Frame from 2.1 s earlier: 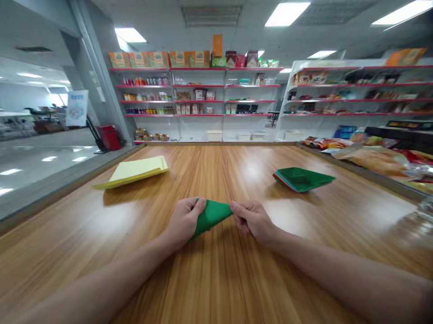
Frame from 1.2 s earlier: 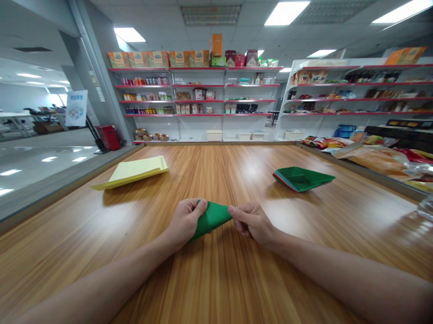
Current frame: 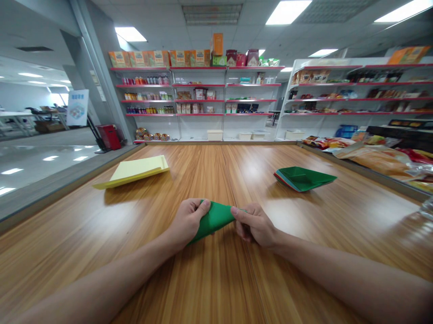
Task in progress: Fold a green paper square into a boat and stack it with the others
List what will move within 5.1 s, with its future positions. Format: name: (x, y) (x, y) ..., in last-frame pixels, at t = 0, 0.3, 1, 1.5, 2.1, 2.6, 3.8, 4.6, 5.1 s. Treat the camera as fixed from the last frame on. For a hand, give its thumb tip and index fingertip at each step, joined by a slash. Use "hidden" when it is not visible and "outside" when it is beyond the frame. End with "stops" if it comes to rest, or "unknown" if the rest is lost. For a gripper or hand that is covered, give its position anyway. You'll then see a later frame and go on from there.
folded green paper triangle: (215, 217) (216, 219) (218, 213) (228, 232) (227, 232) (227, 235) (227, 231) (225, 223) (223, 214)
left hand: (215, 200)/(209, 218) (216, 201)/(211, 219) (218, 203)/(212, 212) (222, 216)/(217, 239) (224, 220)/(220, 240) (225, 223)/(220, 242) (225, 221)/(221, 238) (223, 217)/(221, 230) (221, 210)/(219, 223)
right hand: (232, 208)/(243, 239) (232, 209)/(246, 242) (228, 207)/(229, 214) (232, 204)/(239, 221) (231, 204)/(241, 225) (232, 201)/(240, 222) (227, 210)/(228, 237) (224, 216)/(224, 241) (223, 217)/(238, 239)

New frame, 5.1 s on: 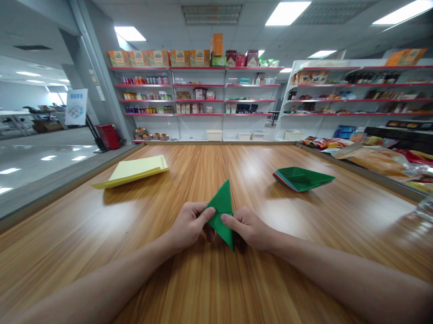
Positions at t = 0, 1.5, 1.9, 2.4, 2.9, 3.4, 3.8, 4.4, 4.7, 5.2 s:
folded green paper triangle: (222, 213) (212, 199) (211, 198) (205, 193) (211, 198) (209, 195) (209, 196) (211, 198) (217, 205) (220, 208)
left hand: (221, 209)/(218, 223) (210, 200)/(209, 215) (208, 198)/(208, 213) (203, 193)/(204, 207) (208, 197)/(207, 212) (206, 194)/(204, 211) (206, 195)/(204, 211) (208, 198)/(206, 213) (214, 202)/(210, 219) (215, 202)/(210, 221)
right hand: (223, 217)/(237, 238) (218, 222)/(230, 244) (220, 217)/(226, 241) (219, 218)/(222, 233) (219, 222)/(221, 241) (220, 216)/(223, 243) (219, 220)/(223, 242) (219, 219)/(223, 240) (220, 219)/(228, 240) (220, 221)/(227, 244)

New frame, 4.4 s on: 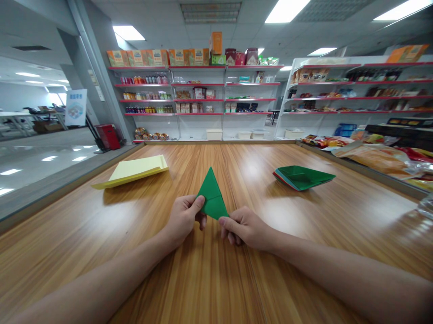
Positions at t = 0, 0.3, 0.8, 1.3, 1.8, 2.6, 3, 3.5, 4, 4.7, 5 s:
folded green paper triangle: (211, 198) (217, 204) (220, 208) (214, 200) (212, 199) (213, 199) (211, 197) (219, 207) (223, 212) (228, 227) (228, 229)
left hand: (208, 198)/(206, 213) (213, 201)/(209, 218) (215, 202)/(210, 221) (208, 197)/(205, 215) (206, 195)/(203, 213) (210, 197)/(207, 214) (208, 197)/(206, 213) (217, 204)/(214, 221) (219, 208)/(214, 227) (222, 215)/(213, 234) (223, 218)/(215, 237)
right hand: (218, 219)/(223, 239) (219, 218)/(228, 240) (220, 221)/(227, 243) (219, 223)/(228, 248) (219, 224)/(230, 249) (222, 219)/(229, 248) (221, 218)/(229, 245) (224, 219)/(228, 245) (224, 219)/(243, 238) (223, 218)/(237, 237) (224, 218)/(240, 240)

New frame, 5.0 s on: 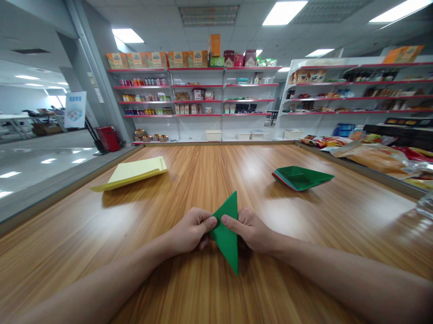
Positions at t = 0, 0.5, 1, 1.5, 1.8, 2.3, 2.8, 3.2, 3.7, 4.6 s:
folded green paper triangle: (227, 230) (227, 232) (227, 234) (222, 240) (219, 240) (219, 240) (220, 231) (219, 234) (218, 228) (210, 208)
left hand: (221, 220)/(214, 239) (224, 219)/(218, 238) (226, 220)/(221, 240) (225, 226)/(211, 241) (224, 226)/(210, 240) (224, 225)/(209, 241) (222, 220)/(219, 236) (222, 219)/(224, 238) (219, 211)/(217, 230) (209, 199)/(207, 214)
right hand: (223, 219)/(239, 241) (225, 210)/(238, 235) (224, 212)/(238, 236) (229, 208)/(240, 235) (228, 202)/(238, 229) (229, 201)/(240, 223) (226, 206)/(235, 233) (225, 218)/(232, 245) (217, 233)/(232, 255) (217, 244)/(223, 260)

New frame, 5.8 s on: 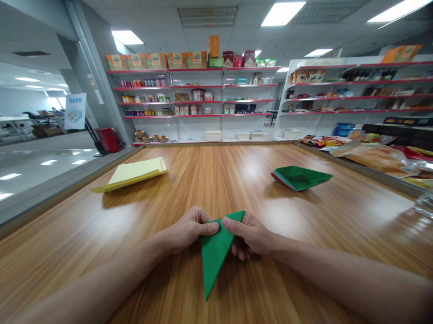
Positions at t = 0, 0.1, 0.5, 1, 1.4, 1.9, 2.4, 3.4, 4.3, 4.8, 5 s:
folded green paper triangle: (216, 244) (217, 242) (215, 241) (211, 242) (211, 246) (216, 243) (216, 239) (217, 233) (213, 216) (209, 209) (210, 209)
right hand: (223, 218)/(231, 246) (224, 214)/(231, 243) (227, 208)/(235, 240) (227, 208)/(234, 248) (231, 204)/(233, 252) (223, 216)/(227, 256) (217, 221)/(223, 254) (214, 229)/(221, 259) (208, 244)/(226, 267) (208, 245)/(222, 268) (211, 244)/(227, 266)

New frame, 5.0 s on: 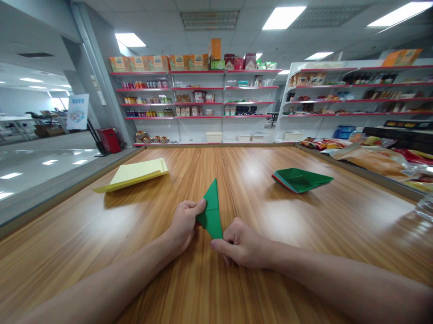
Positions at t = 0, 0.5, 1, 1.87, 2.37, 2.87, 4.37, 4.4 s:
folded green paper triangle: (211, 211) (210, 210) (215, 217) (220, 234) (219, 241) (214, 246) (212, 236) (212, 236)
left hand: (209, 199)/(204, 217) (209, 199)/(203, 215) (213, 204)/(206, 224) (222, 216)/(221, 236) (223, 223)/(213, 243) (222, 229)/(215, 246) (219, 216)/(205, 233) (219, 216)/(205, 233)
right hand: (212, 245)/(227, 267) (212, 246)/(229, 269) (211, 241)/(230, 265) (219, 222)/(227, 248) (218, 234)/(228, 258) (219, 230)/(228, 258) (232, 203)/(250, 232) (232, 202)/(249, 232)

